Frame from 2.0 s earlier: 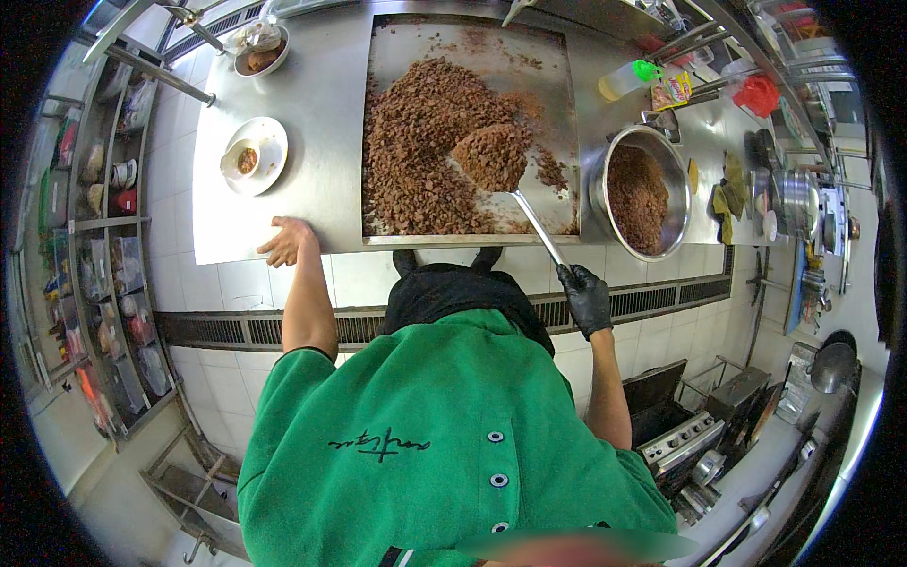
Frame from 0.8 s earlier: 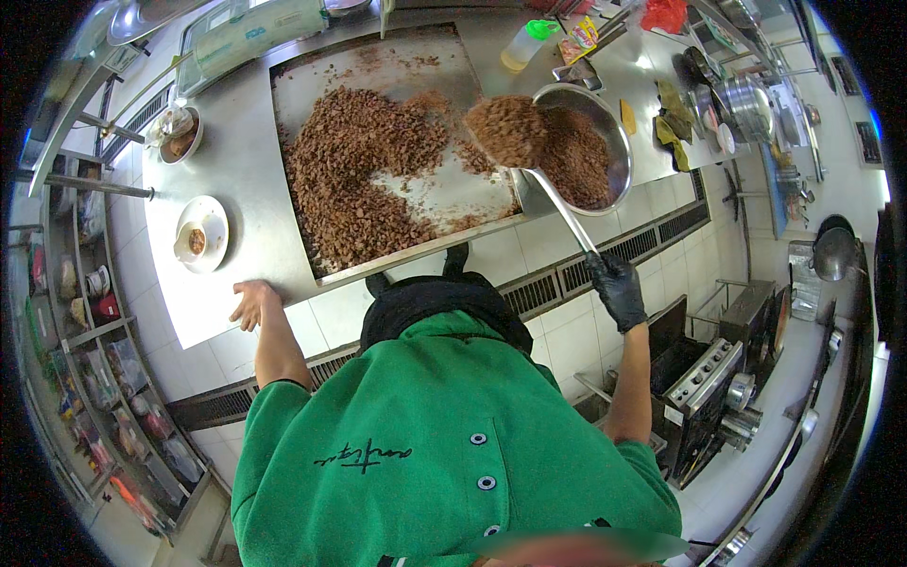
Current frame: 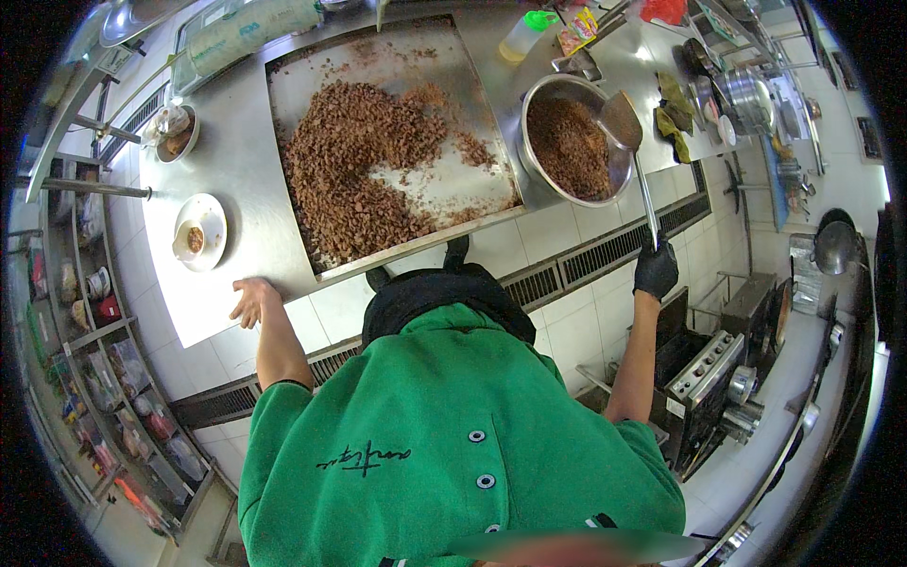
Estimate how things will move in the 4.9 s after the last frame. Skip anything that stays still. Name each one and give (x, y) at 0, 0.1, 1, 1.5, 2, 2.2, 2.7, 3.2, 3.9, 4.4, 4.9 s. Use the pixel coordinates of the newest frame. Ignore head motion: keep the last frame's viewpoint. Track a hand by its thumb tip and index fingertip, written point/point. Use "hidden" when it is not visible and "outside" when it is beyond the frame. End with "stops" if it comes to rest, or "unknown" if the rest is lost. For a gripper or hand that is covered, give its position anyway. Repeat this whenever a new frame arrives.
long-handled metal spatula: (636, 162) (635, 170) (538, 172) (453, 143) (409, 145) (427, 150) (466, 155) (549, 155) (646, 152) (537, 149) (515, 181)
right hand: (651, 233)/(661, 234) (651, 237)/(659, 237) (624, 234)/(622, 236) (514, 162)/(528, 167) (460, 180)/(468, 187) (485, 191)/(490, 199) (537, 225)/(530, 213) (607, 238)/(601, 236) (678, 226)/(685, 231) (634, 201)/(632, 193) (589, 187)/(603, 183)

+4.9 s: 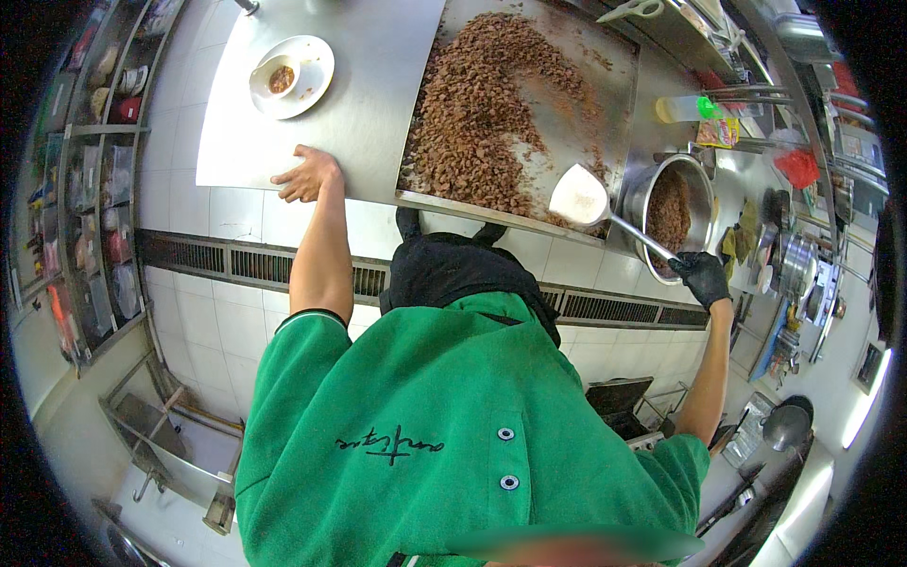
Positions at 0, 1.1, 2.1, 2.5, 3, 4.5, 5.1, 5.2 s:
long-handled metal spatula: (614, 218) (513, 169) (586, 207) (659, 237) (687, 265) (675, 262) (682, 280) (668, 266)
right hand: (671, 264)/(678, 266) (536, 222)/(538, 232) (602, 287)/(597, 290) (655, 323)/(647, 322) (672, 323)/(674, 329) (668, 331)/(675, 317) (677, 337)/(682, 333) (671, 335)/(677, 333)

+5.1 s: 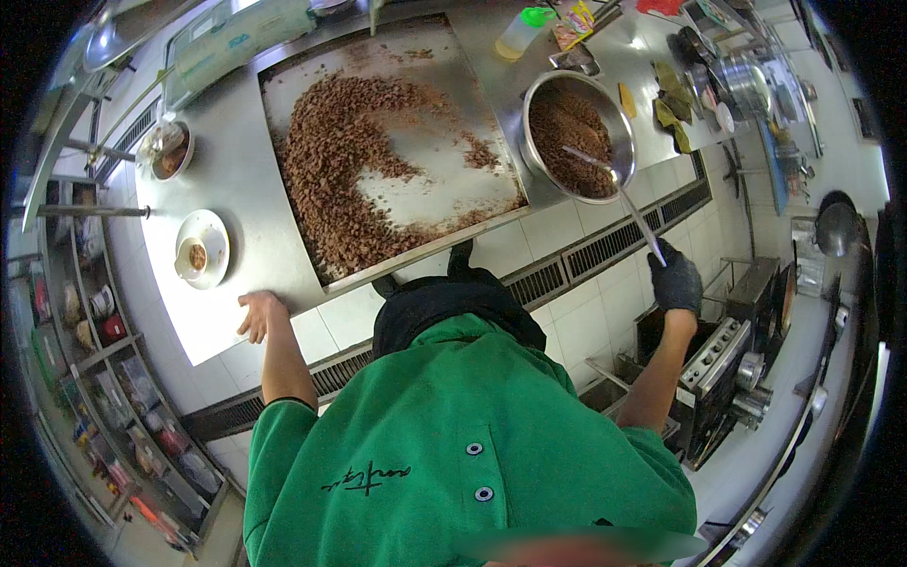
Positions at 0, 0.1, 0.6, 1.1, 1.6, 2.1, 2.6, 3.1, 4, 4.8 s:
long-handled metal spatula: (619, 190) (598, 187) (577, 167) (416, 228) (336, 279) (315, 267) (329, 195) (356, 255) (354, 256) (394, 237)
right hand: (649, 247)/(655, 238) (643, 249)/(651, 241) (649, 235)/(646, 243) (527, 260)/(509, 231) (398, 267)/(390, 253) (346, 243)/(355, 232) (350, 151)/(361, 141) (399, 221)/(403, 214) (394, 218)/(397, 212) (443, 200)/(451, 193)

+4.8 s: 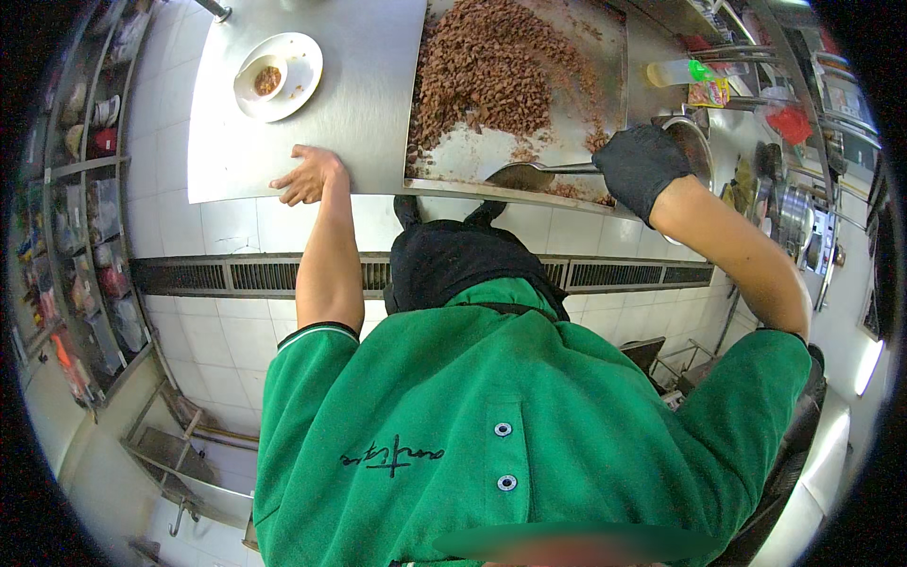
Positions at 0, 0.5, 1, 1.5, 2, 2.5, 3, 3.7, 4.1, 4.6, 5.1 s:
long-handled metal spatula: (544, 172) (585, 129) (520, 167) (519, 100) (554, 134) (593, 149) (677, 190) (706, 236) (698, 225) (700, 239) (681, 226)
right hand: (617, 171)/(619, 168) (660, 157)/(666, 151) (551, 237)/(548, 239) (530, 150)/(524, 158) (574, 205)/(568, 219) (607, 231)/(599, 232) (682, 267)/(667, 269) (687, 281)/(695, 279) (688, 293)/(694, 285) (701, 299)/(707, 294) (695, 290)/(698, 278)

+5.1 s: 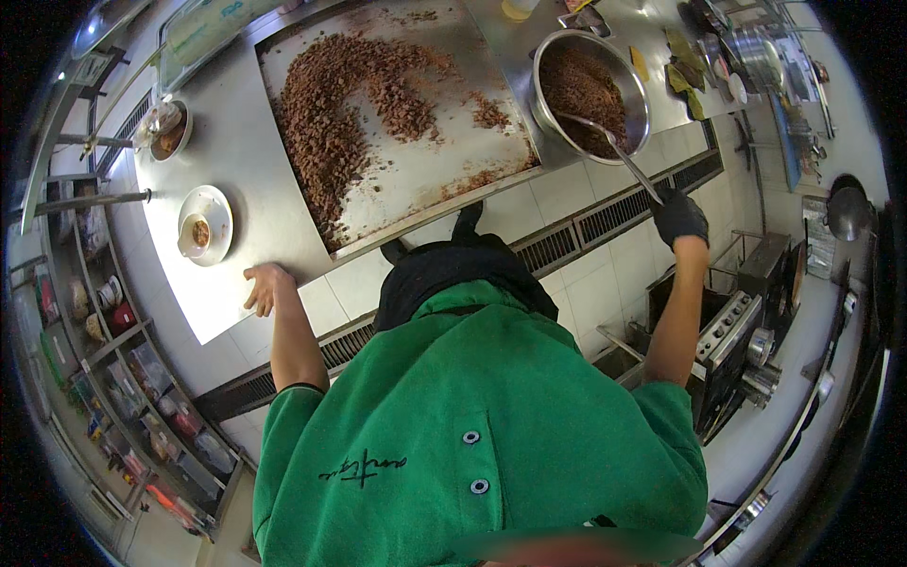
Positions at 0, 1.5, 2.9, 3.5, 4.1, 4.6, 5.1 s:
long-handled metal spatula: (614, 145) (293, 57) (401, 98) (503, 81) (406, 122) (432, 135) (502, 122)
right hand: (663, 204)/(664, 187) (329, 90)/(330, 71) (479, 142)/(469, 113) (577, 60)/(569, 56) (469, 138)/(473, 145) (503, 178)/(500, 181) (581, 195)/(573, 200)

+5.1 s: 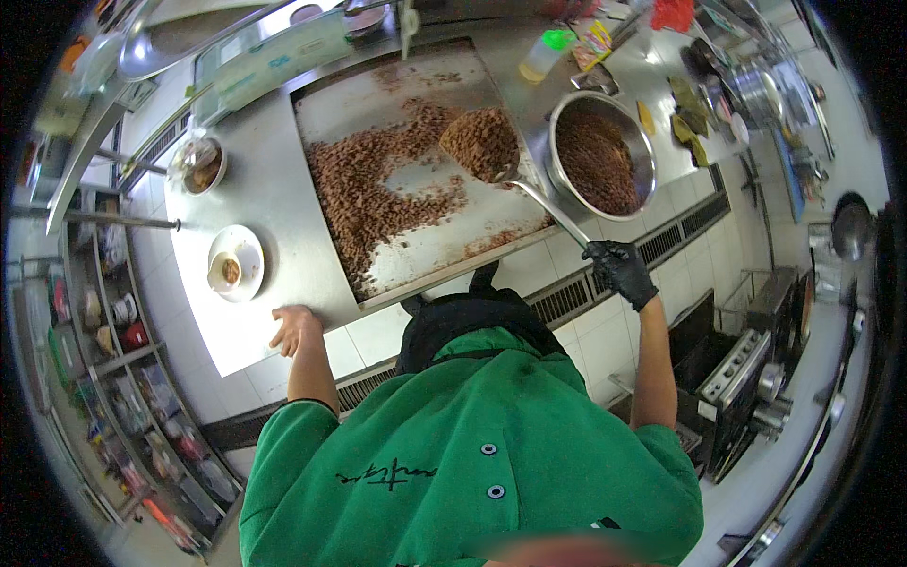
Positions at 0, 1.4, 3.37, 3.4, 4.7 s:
long-handled metal spatula: (522, 186) (614, 167) (456, 195) (462, 194) (592, 160)
left hand: (276, 318)/(276, 349) (278, 318)/(278, 347) (280, 319)/(278, 349) (280, 320)/(277, 350) (402, 232)/(406, 228)
right hand: (592, 254)/(585, 258) (672, 243)/(670, 250) (505, 265)/(502, 269) (512, 267)/(508, 270) (580, 247)/(574, 237)

